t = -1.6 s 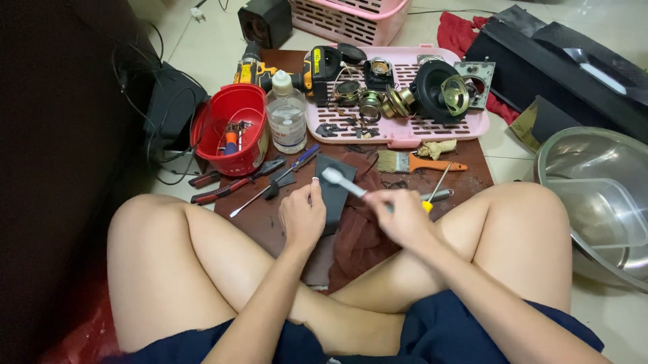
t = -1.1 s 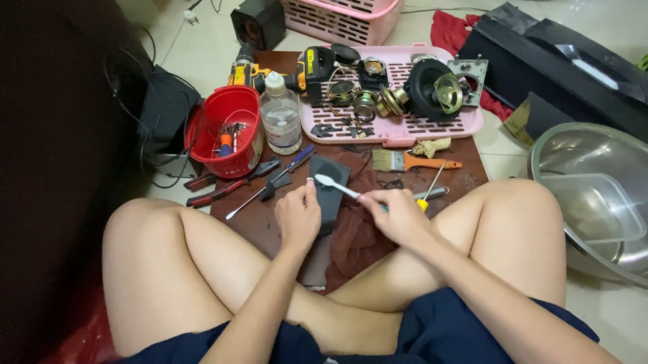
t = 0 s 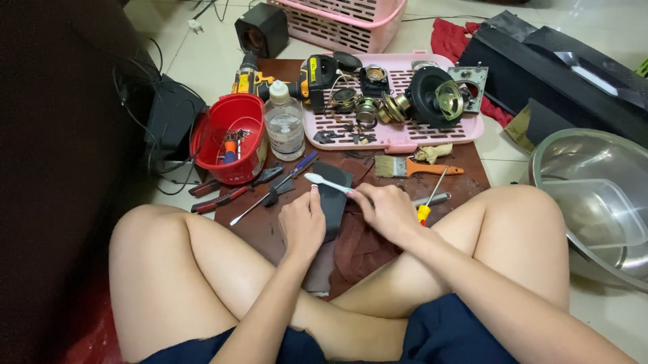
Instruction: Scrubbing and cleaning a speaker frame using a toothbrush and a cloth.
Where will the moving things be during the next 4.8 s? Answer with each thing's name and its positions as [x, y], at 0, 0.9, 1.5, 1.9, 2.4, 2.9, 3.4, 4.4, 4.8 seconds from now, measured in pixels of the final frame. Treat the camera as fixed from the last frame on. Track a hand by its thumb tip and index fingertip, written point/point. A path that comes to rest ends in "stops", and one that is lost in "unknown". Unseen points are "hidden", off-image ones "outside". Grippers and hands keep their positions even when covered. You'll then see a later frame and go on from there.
white and teal toothbrush: [346, 191] [346, 182] [359, 195] [370, 182] [358, 189] [351, 216] [357, 204] [360, 182] [359, 202]
left hand: [311, 189]/[313, 221] [313, 189]/[313, 222] [301, 185]/[305, 216] [301, 184]/[306, 214] [303, 185]/[308, 215] [289, 182]/[307, 214] [291, 181]/[307, 204] [292, 182]/[309, 211] [294, 181]/[308, 211]
right hand: [353, 193]/[356, 200] [355, 186]/[360, 197] [368, 203]/[369, 211] [379, 188]/[379, 200] [367, 194]/[367, 203] [362, 217]/[360, 223] [370, 211]/[369, 217] [368, 187]/[369, 197] [373, 210]/[370, 214]

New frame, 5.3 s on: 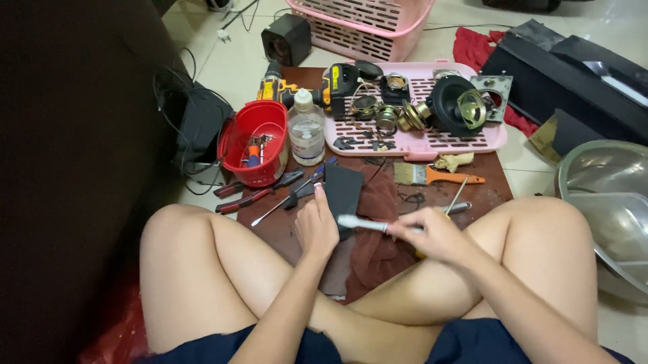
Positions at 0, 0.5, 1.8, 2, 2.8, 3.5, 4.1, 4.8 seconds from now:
white and teal toothbrush: [382, 226] [386, 229] [466, 174] [460, 171] [460, 163] [459, 159] [437, 217] [425, 207]
black plastic speaker housing: [341, 200] [342, 201] [343, 205] [338, 198] [344, 196] [390, 197] [379, 201] [375, 201]
left hand: [317, 186]/[329, 217] [316, 187]/[328, 220] [368, 234]/[350, 217] [347, 209]/[308, 210] [335, 182]/[335, 186] [411, 227]/[361, 168] [370, 232]/[354, 179] [367, 221]/[361, 179]
right hand: [395, 232]/[390, 235] [397, 234]/[395, 235] [450, 170]/[441, 183] [440, 172]/[438, 186] [447, 170]/[440, 189] [450, 165]/[439, 182] [450, 225]/[436, 217] [446, 217]/[435, 217]

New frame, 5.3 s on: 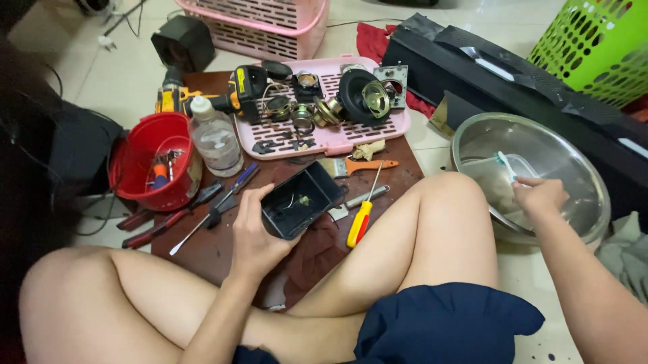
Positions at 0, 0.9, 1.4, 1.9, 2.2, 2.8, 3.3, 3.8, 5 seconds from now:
white and teal toothbrush: [513, 177] [508, 191] [540, 177] [541, 190] [541, 169] [525, 154] [328, 216] [319, 218] [337, 240]
left hand: [299, 225]/[273, 185] [303, 226]/[271, 186] [303, 227]/[272, 185] [302, 225]/[272, 185] [300, 228]/[270, 189] [300, 225]/[268, 188] [295, 231]/[278, 197] [287, 232]/[288, 200] [282, 231]/[286, 201]
right hand: [518, 188]/[517, 184] [511, 202]/[511, 195] [548, 189]/[549, 185] [549, 198]/[546, 192] [547, 185]/[550, 175] [533, 167]/[537, 157] [338, 223]/[336, 216] [330, 220]/[330, 223] [362, 267]/[361, 259]

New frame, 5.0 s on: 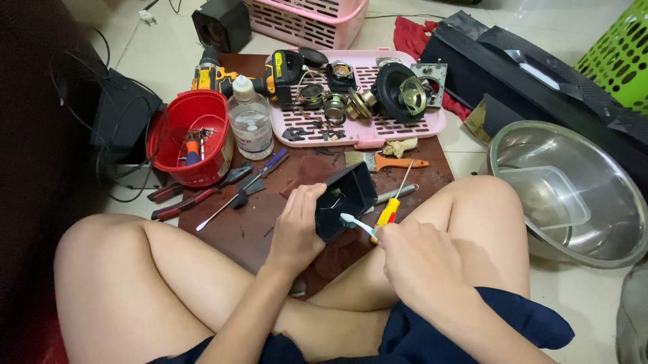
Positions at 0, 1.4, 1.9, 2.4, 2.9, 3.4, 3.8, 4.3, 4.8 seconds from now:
white and teal toothbrush: [372, 232] [349, 208] [349, 203] [339, 202] [355, 168] [345, 169] [344, 160] [321, 172] [329, 182]
black plastic speaker housing: [344, 200] [332, 193] [331, 193] [329, 192] stops
left hand: [318, 218]/[326, 188] [325, 219]/[309, 180] stops
right hand: [396, 260]/[393, 253] [360, 213]/[360, 216] [361, 213]/[361, 210] [346, 207]/[350, 225] [350, 164]/[347, 165] [340, 168]/[334, 169] [342, 158]/[336, 160] [310, 168]/[306, 181] [323, 179]/[312, 187]

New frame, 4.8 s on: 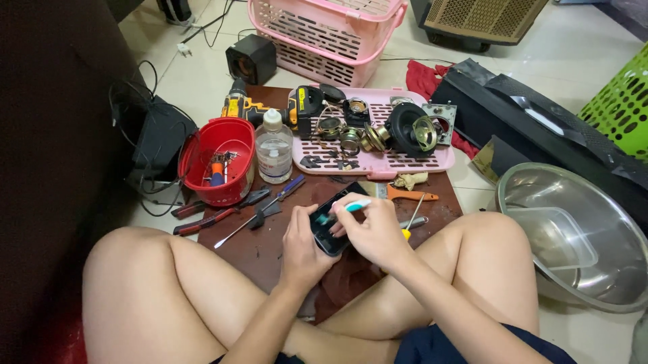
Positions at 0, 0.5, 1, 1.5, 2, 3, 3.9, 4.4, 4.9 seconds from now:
white and teal toothbrush: [344, 210] [358, 202] [344, 214] [344, 218] [339, 243] [350, 250] [367, 251] [358, 234] [363, 254]
left hand: [338, 250]/[319, 208] [336, 251]/[312, 199] [337, 249]/[308, 196] [339, 250]/[313, 200] stops
right hand: [339, 208]/[328, 215] [356, 199]/[346, 201] [340, 214]/[331, 218] [339, 222]/[333, 228] [333, 248]/[334, 258] [353, 247]/[339, 253] [370, 248]/[357, 252] [357, 231]/[357, 248] [363, 248]/[368, 276]

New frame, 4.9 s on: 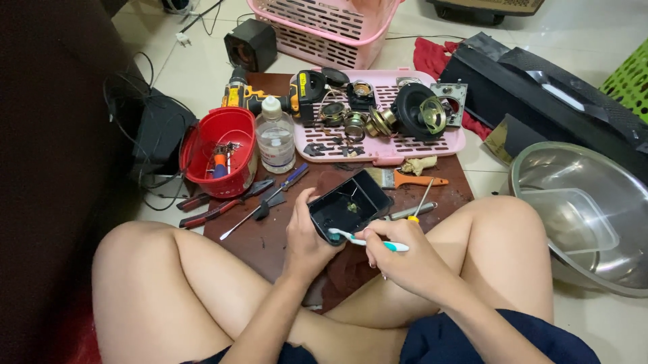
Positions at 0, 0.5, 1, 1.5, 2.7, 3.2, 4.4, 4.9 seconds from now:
white and teal toothbrush: [367, 242] [369, 233] [351, 232] [365, 222] [511, 179] [576, 210] outside [501, 160]
black plastic speaker housing: [348, 206] [349, 205] [345, 202] [348, 205] [363, 216] [367, 211] [361, 211] [361, 215]
left hand: [344, 238]/[316, 187] [346, 236]/[316, 186] [346, 232]/[309, 187] [347, 236]/[314, 186] [342, 218]/[328, 198] [336, 209]/[334, 189] [342, 217]/[326, 220] [330, 223]/[322, 238]
right hand: [366, 235]/[372, 264] [366, 228]/[368, 256] [354, 229]/[341, 234] [371, 198]/[353, 221] [519, 175]/[507, 171] [577, 197]/[570, 209] outside [509, 152]/[490, 151]

